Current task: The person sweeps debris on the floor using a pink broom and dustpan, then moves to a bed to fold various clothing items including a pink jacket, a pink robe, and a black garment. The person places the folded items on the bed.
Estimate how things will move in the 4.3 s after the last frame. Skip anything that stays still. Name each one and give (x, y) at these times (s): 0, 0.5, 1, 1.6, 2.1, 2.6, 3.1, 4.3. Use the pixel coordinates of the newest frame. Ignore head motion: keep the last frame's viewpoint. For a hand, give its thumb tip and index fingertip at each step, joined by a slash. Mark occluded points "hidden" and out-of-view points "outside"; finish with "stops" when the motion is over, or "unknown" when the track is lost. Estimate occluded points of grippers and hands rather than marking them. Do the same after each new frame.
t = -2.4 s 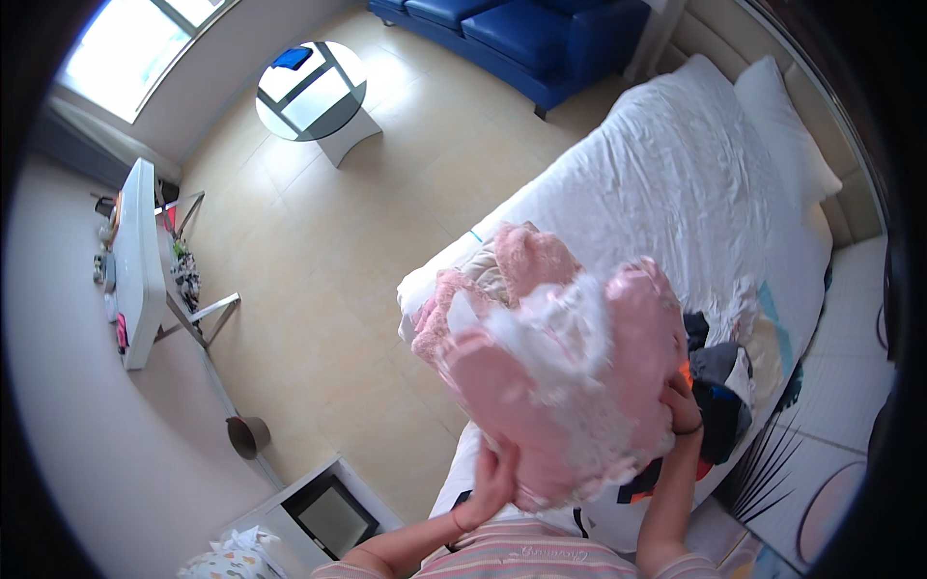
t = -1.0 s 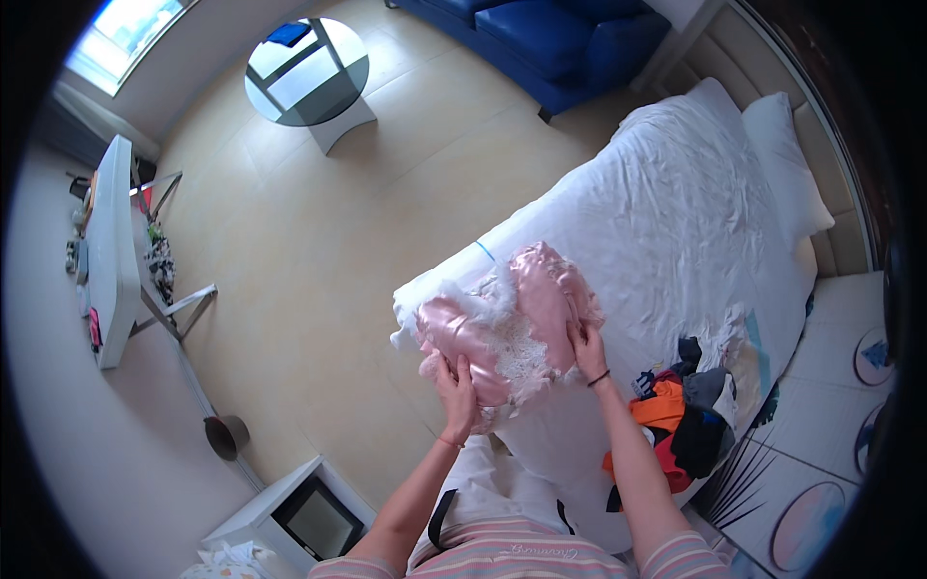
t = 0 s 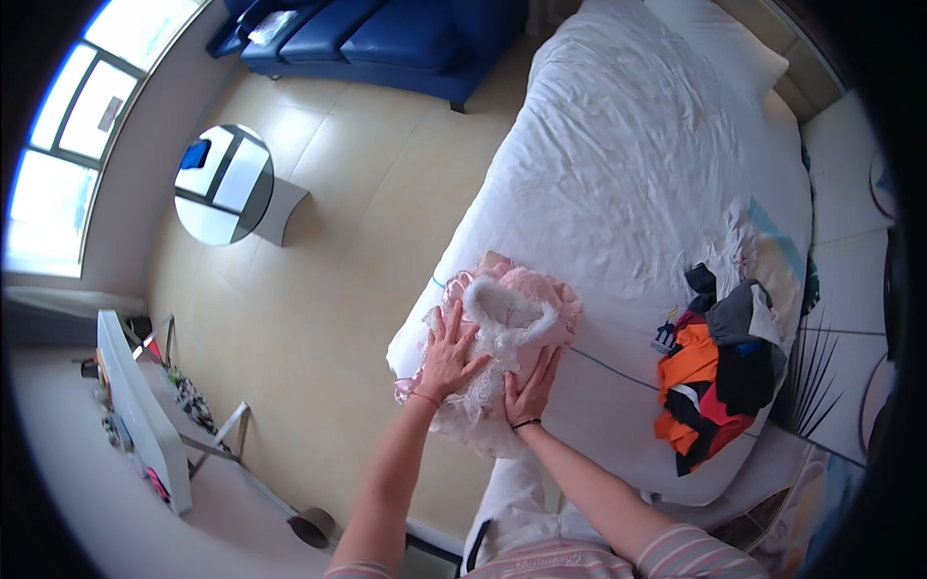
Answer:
pink satin garment with white fur collar: (492, 355) (495, 349) (517, 364) (523, 408) stops
black shorts with blue stripes: (747, 373) (747, 373) (748, 374) (779, 488) (759, 497) (805, 511) (793, 515) (828, 513)
left hand: (487, 358)/(471, 323) (462, 345)/(450, 308) (461, 368)/(453, 336) (727, 448)/(731, 455) (742, 493)/(756, 465) (762, 533)/(812, 475) (808, 460)/(831, 439) unknown
right hand: (507, 372)/(549, 347) (514, 378)/(552, 346) (716, 399)/(737, 391) (804, 527)/(802, 516) (771, 509)/(787, 489) (823, 504)/(833, 494) unknown

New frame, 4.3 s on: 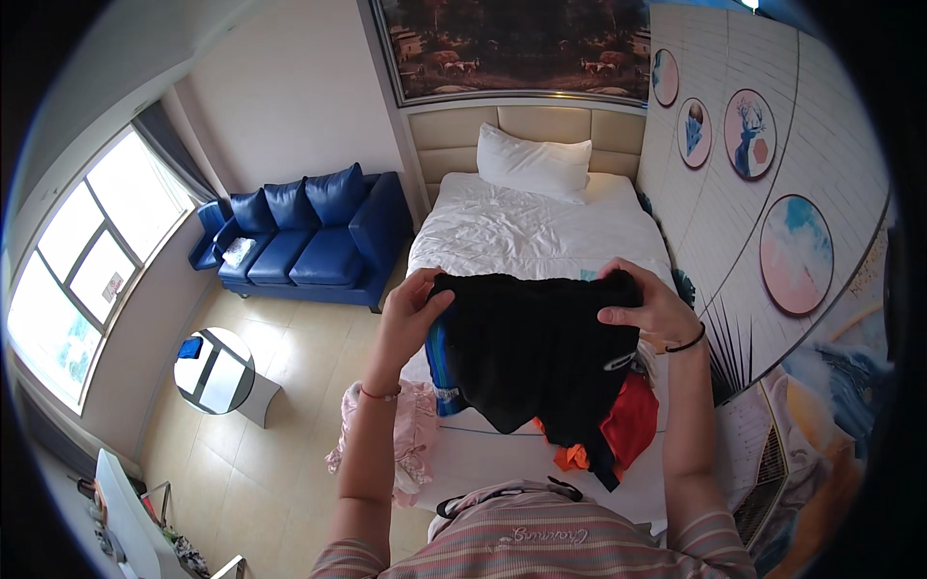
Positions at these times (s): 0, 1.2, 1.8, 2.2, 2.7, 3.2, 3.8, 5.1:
black shorts with blue stripes: (533, 347) (529, 345) (527, 367) (533, 349) (524, 326) (539, 315) (544, 291) (495, 414)
left hand: (450, 294)/(448, 275) (456, 320)/(453, 287) (533, 317)/(532, 279) (510, 315)/(519, 292) (495, 324)/(494, 300) (517, 376)/(497, 346) (504, 398)/(499, 385) (469, 416)/(507, 395)
right hand: (598, 320)/(594, 287) (597, 309)/(615, 292) (553, 341)/(547, 279) (550, 313)/(564, 279) (556, 318)/(567, 283) (548, 265)/(550, 260) (559, 245)/(568, 233) (518, 394)/(525, 383)

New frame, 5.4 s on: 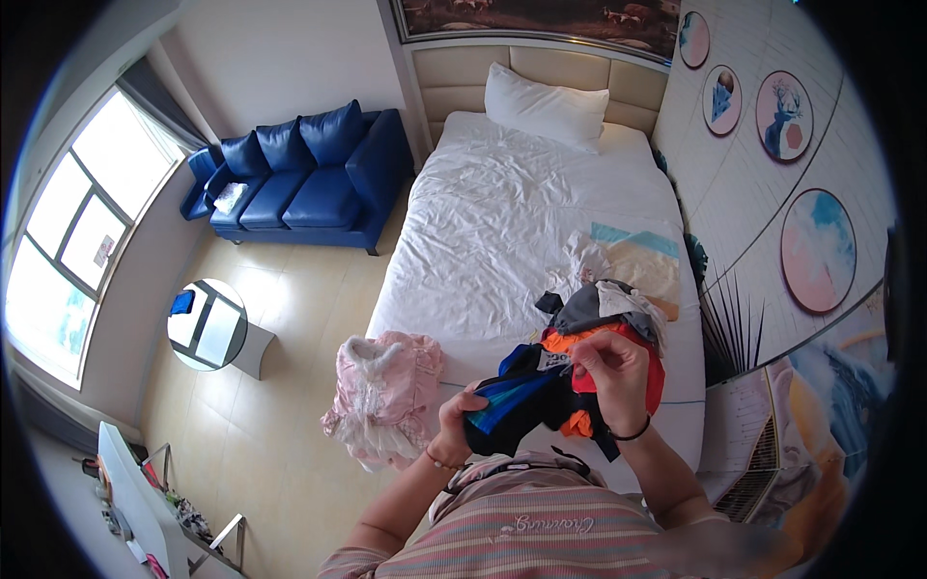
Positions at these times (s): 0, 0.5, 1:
left hand: (478, 401)/(519, 378) (459, 398)/(502, 379) (476, 402)/(520, 386)
right hand: (576, 346)/(576, 351) (592, 366)/(602, 355) (566, 349)/(564, 356)

